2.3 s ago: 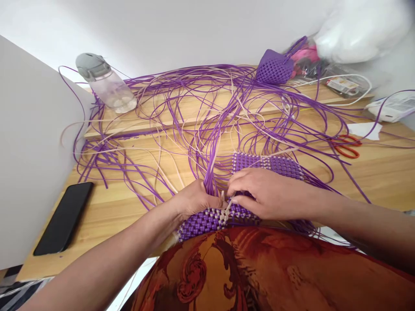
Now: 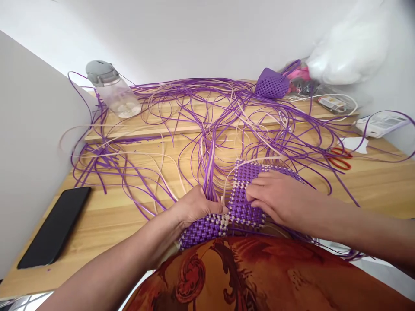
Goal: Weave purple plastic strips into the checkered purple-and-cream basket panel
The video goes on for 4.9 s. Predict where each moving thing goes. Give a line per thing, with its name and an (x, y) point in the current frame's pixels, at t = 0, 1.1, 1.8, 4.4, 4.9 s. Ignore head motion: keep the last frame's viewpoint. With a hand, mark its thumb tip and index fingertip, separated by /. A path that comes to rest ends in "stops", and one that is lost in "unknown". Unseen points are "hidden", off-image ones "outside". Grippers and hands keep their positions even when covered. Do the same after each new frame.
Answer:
purple-and-cream woven panel: (241, 206) (237, 212) (238, 216) (241, 206) (235, 209)
long purple plastic strip: (246, 202) (226, 199) (225, 202) hidden hidden
right hand: (251, 206)/(253, 210) (232, 202)/(235, 205) (228, 201)/(226, 203) unknown

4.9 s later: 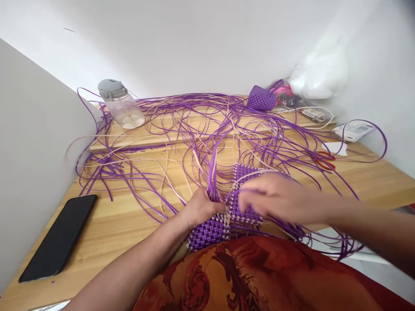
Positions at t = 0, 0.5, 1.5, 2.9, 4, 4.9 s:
purple-and-cream woven panel: (239, 207) (245, 209) (248, 214) (246, 222) (244, 198) (243, 201)
cream plastic strip: hidden (232, 191) (223, 199) (232, 209) (229, 195) (232, 203)
left hand: (229, 209)/(227, 205) (233, 211)/(227, 207) (231, 204)/(231, 199) (228, 216)/(223, 213) (226, 213)/(223, 209) (226, 214)/(223, 209)
right hand: (237, 196)/(240, 211) (237, 189)/(233, 191) (217, 196)/(220, 199) (233, 208)/(234, 212) (235, 231)/(234, 230) (237, 228)/(237, 230)

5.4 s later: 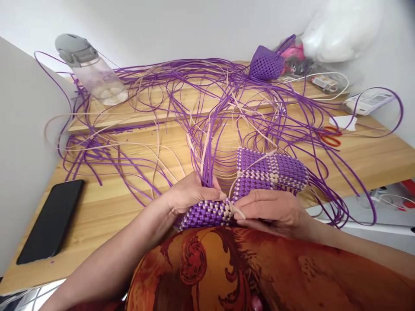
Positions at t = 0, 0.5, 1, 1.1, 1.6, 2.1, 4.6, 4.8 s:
purple-and-cream woven panel: (245, 187) (246, 188) (248, 188) (248, 188) (248, 184) (250, 194) (242, 197) (238, 204)
cream plastic strip: (232, 188) (229, 193) (233, 201) (234, 203) (234, 202) (249, 161) hidden hidden
bunch of purple and cream strips: (206, 162) (210, 164) (209, 164) (210, 166) (213, 164) (214, 167) (204, 157) (206, 158)
left hand: (226, 198)/(220, 196) (225, 190)/(220, 196) (230, 200)/(227, 194) (232, 203)/(230, 196) (231, 201)/(228, 195) (232, 202)/(229, 200) (222, 197)/(225, 183) (222, 200)/(227, 188)
right hand: (243, 222)/(235, 221) (246, 222)/(241, 226) (245, 223)/(241, 224) (246, 223)/(241, 225) (244, 208)/(238, 213) (248, 157)/(255, 163) unknown

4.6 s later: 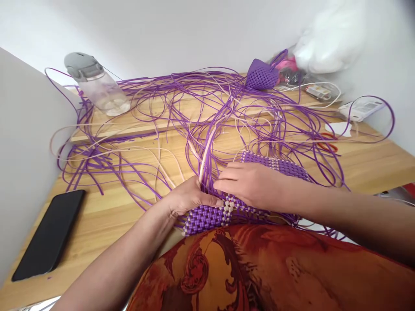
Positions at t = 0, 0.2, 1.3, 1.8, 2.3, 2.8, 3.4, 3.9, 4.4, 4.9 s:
purple-and-cream woven panel: (243, 206) (240, 213) (241, 205) (238, 213) (240, 217) (245, 205) (245, 212) (246, 212) (246, 218) (247, 211)
long purple plastic strip: hidden hidden (220, 184) (223, 194) (220, 194) (220, 190) (226, 197) (225, 196) (223, 197) (223, 186)
bunch of purple and cream strips: (206, 166) (207, 167) (204, 167) (205, 167) (208, 168) (209, 168) (207, 168) (207, 169) (211, 171) (212, 172)
left hand: (224, 206)/(226, 191) (224, 209)/(228, 196) (223, 208)/(225, 194) (225, 208)/(226, 197) (229, 206)/(228, 197) (228, 206)/(227, 198) (230, 206)/(229, 196) (232, 207)/(229, 198) (231, 208)/(227, 202) (230, 207)/(224, 205)

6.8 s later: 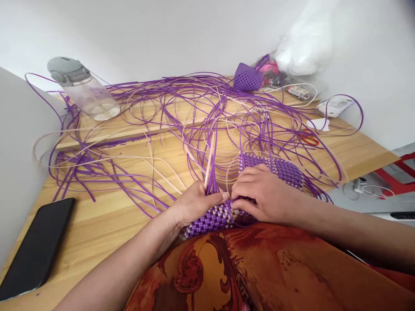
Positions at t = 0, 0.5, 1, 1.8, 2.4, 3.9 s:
purple-and-cream woven panel: (245, 194) (247, 184) (247, 187) (243, 186) (244, 202) (243, 209)
long purple plastic strip: (236, 204) (242, 203) (245, 203) (236, 202) (222, 188) (225, 194)
left hand: (232, 197)/(236, 191) (232, 197)/(232, 198) (232, 202)/(228, 200) (229, 199)/(223, 198) (233, 204)/(229, 194) (234, 206)/(228, 200)
right hand: (235, 199)/(239, 197) (244, 201)/(250, 209) (246, 211)/(247, 208) (246, 209)/(246, 214) (226, 190)/(227, 192) (231, 193)/(226, 194)

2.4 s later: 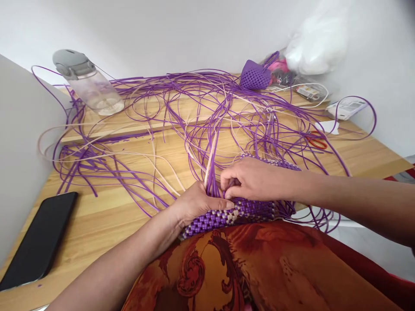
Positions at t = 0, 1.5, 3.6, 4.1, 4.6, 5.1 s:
purple-and-cream woven panel: (246, 206) (245, 212) (243, 194) (240, 190) (240, 193) (243, 200)
bunch of purple and cream strips: (210, 170) (211, 171) (207, 168) (202, 166) (201, 163) (202, 161)
left hand: (235, 207)/(231, 196) (236, 209)/(230, 203) (226, 199)/(219, 198) (220, 192)/(214, 193) (224, 194)/(218, 192) (228, 198)/(226, 187)

